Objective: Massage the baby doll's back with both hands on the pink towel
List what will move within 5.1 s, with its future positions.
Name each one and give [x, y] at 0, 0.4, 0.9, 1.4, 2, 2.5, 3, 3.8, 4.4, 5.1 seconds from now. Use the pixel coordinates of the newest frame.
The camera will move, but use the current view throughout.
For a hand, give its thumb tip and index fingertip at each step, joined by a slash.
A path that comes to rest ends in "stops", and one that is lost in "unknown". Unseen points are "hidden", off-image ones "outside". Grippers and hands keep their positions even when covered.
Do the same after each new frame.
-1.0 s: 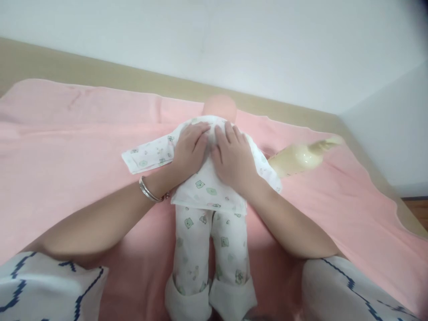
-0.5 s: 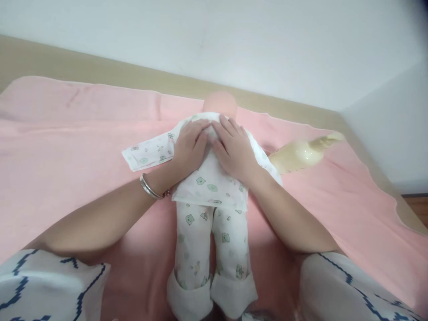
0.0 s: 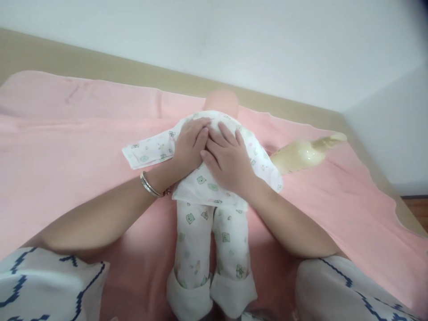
left hand: [205, 128]/[212, 124] [206, 130]/[213, 125] [210, 131]/[213, 123] [224, 155]/[224, 132] [208, 132]/[210, 121] [219, 145]/[223, 127] [212, 129]/[211, 119] [211, 131]/[213, 121] [211, 139]/[214, 123] [214, 137]/[216, 123]
right hand: [204, 152]/[199, 138] [221, 134]/[220, 117] [214, 149]/[212, 128] [227, 130]/[226, 114] [218, 148]/[218, 129] [229, 132]/[226, 121] [213, 148]/[216, 129] [220, 139]/[213, 122] [223, 139]/[214, 124] [221, 137]/[228, 119]

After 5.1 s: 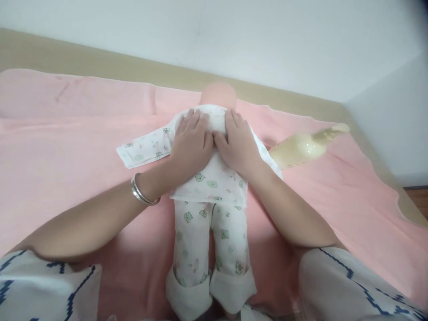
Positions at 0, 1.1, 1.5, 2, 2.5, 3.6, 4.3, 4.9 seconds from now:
left hand: [210, 132]/[212, 118] [211, 133]/[211, 117] [212, 147]/[221, 125] [208, 140]/[214, 118] [204, 130]/[207, 118] stops
right hand: [217, 133]/[224, 114] [220, 132]/[227, 113] [221, 134]/[225, 116] [218, 141]/[223, 123] [213, 139]/[213, 118] [215, 140]/[209, 122] [223, 132]/[225, 102] [245, 121]/[254, 68]

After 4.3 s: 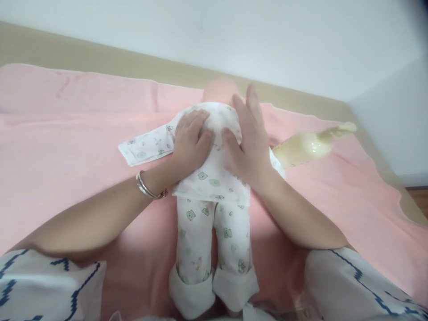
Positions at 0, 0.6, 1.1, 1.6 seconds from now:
left hand: [207, 129]/[211, 117] [207, 130]/[209, 116] [192, 127]/[199, 110] [341, 124]/[309, 120]
right hand: [227, 130]/[229, 99] [250, 119]/[261, 63] [411, 55]/outside [362, 70]/[361, 50]

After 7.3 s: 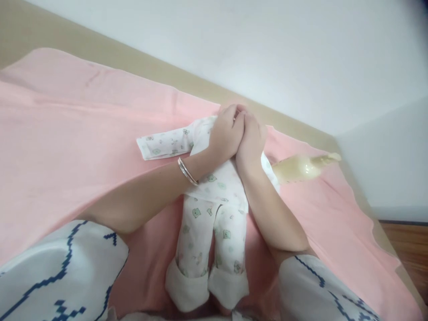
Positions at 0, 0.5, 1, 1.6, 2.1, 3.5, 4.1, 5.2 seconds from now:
left hand: [240, 115]/[245, 121] [238, 132]/[248, 131] [223, 133]/[231, 130] [218, 130]/[228, 124] [218, 129]/[227, 129] [221, 127]/[228, 129] [224, 124]/[227, 129] [223, 128]/[229, 131]

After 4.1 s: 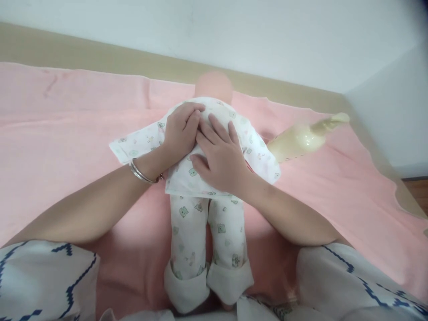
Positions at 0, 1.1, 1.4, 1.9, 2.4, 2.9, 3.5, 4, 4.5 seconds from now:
right hand: [196, 154]/[191, 131] [201, 145]/[193, 124] [201, 145]/[194, 125] [201, 144]/[194, 126] [200, 144]/[194, 126] [201, 145]/[194, 126] [204, 146]/[204, 120] [207, 133]/[210, 109] [204, 140]/[197, 117]

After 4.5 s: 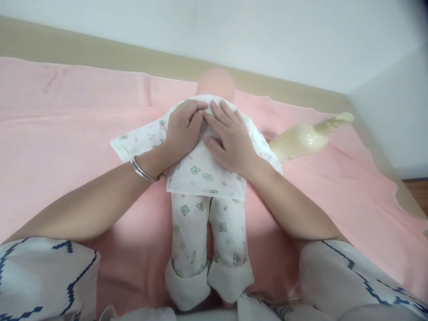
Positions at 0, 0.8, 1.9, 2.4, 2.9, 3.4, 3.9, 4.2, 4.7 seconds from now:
right hand: [206, 139]/[199, 115] [208, 138]/[201, 116] [210, 131]/[208, 108] [204, 146]/[200, 120] [207, 134]/[203, 110] [206, 140]/[203, 116] stops

